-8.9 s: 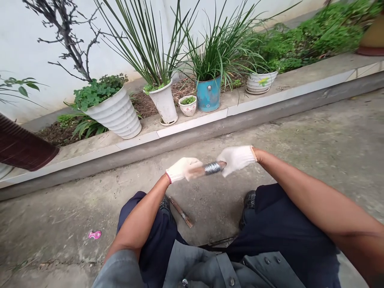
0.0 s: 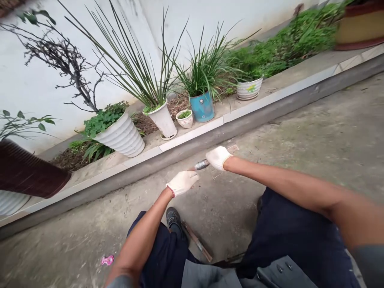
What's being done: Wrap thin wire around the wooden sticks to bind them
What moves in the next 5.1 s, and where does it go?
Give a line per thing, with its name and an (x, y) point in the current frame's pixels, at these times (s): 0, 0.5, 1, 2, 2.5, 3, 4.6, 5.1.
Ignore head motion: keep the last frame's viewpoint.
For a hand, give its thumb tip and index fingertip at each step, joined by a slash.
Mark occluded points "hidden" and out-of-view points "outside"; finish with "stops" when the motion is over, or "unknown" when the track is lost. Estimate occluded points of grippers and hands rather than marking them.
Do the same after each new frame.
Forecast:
wooden sticks bound with a thick wire coil: (209, 161) (202, 171) (212, 163) (200, 181) (202, 178) (204, 182) (204, 172) (205, 166)
right hand: (212, 161)/(212, 160) (210, 179)/(213, 177) (214, 163)/(214, 163) (206, 188)/(210, 185) (208, 183)/(211, 183) (209, 188)/(211, 187) (202, 182)/(211, 184) (209, 170)/(212, 171)

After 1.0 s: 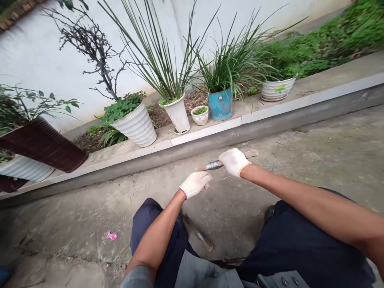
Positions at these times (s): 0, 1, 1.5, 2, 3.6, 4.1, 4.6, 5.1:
wooden sticks bound with a thick wire coil: (223, 162) (208, 178) (211, 176) (212, 180) (213, 170) (215, 164) (223, 172) (218, 155)
left hand: (210, 178)/(211, 184) (204, 184)/(204, 189) (211, 183)/(209, 192) (213, 187)/(211, 195) (210, 182)/(211, 189) (212, 186)/(213, 193) (206, 181)/(205, 186) (208, 171)/(209, 176)
right hand: (226, 162)/(225, 163) (214, 186)/(218, 184) (216, 182)/(220, 182) (216, 187)/(219, 186) (211, 179)/(220, 183) (219, 168)/(223, 170) (223, 172)/(224, 177) (219, 155)/(220, 156)

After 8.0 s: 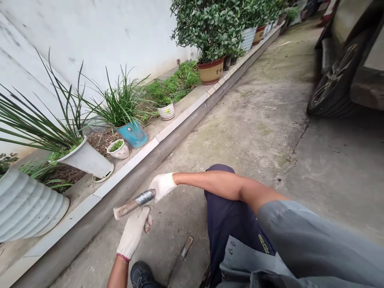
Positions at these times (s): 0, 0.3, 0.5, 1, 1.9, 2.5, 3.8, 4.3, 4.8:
wooden sticks bound with a thick wire coil: (146, 197) (160, 184) (163, 205) (161, 187) (167, 196) (153, 184) (152, 214) (156, 196) (131, 217)
left hand: (151, 209)/(153, 214) (154, 211)/(154, 222) (148, 211)/(147, 223) (156, 216)/(161, 220) (155, 218)/(153, 228) (155, 210)/(159, 212) (139, 228)/(145, 231) (139, 232)/(145, 233) (132, 242)/(143, 236)
right hand: (156, 201)/(157, 197) (162, 184)/(163, 183) (171, 198)/(172, 198) (162, 186)/(163, 185) (171, 195)/(170, 195) (157, 184)/(158, 183) (163, 222)/(163, 214) (159, 197)/(158, 197) (143, 231)/(147, 222)

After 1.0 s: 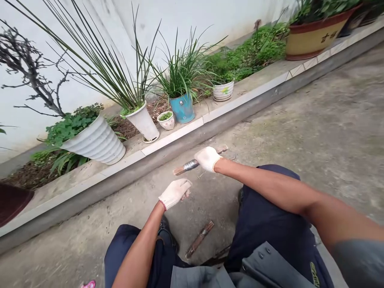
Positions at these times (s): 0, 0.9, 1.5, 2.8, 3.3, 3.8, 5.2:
wooden sticks bound with a thick wire coil: (198, 162) (202, 172) (192, 156) (190, 180) (195, 167) (174, 174) (176, 171)
left hand: (190, 183)/(192, 188) (188, 184)/(185, 192) (191, 178)/(193, 181) (178, 186)/(181, 190) (176, 188)/(179, 192) (173, 193)/(179, 193) (170, 176)/(173, 176)
right hand: (200, 161)/(200, 161) (206, 172)/(204, 172) (196, 158)/(196, 158) (199, 190)/(199, 184) (198, 168)/(196, 168) (181, 189)/(185, 184) (177, 185)/(184, 179)

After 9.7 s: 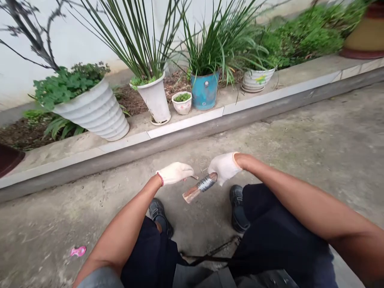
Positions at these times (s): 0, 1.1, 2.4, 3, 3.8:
wooden sticks bound with a thick wire coil: (208, 182) (202, 147) (210, 172) (216, 151) (210, 145)
left hand: (193, 174)/(190, 181) (198, 166)/(194, 176) (191, 170)/(189, 175) (193, 167)/(192, 173) (194, 164)/(192, 172)
right hand: (223, 186)/(221, 181) (205, 158)/(210, 156) (220, 173)/(218, 171) (218, 154)/(216, 154) (212, 147)/(214, 148)

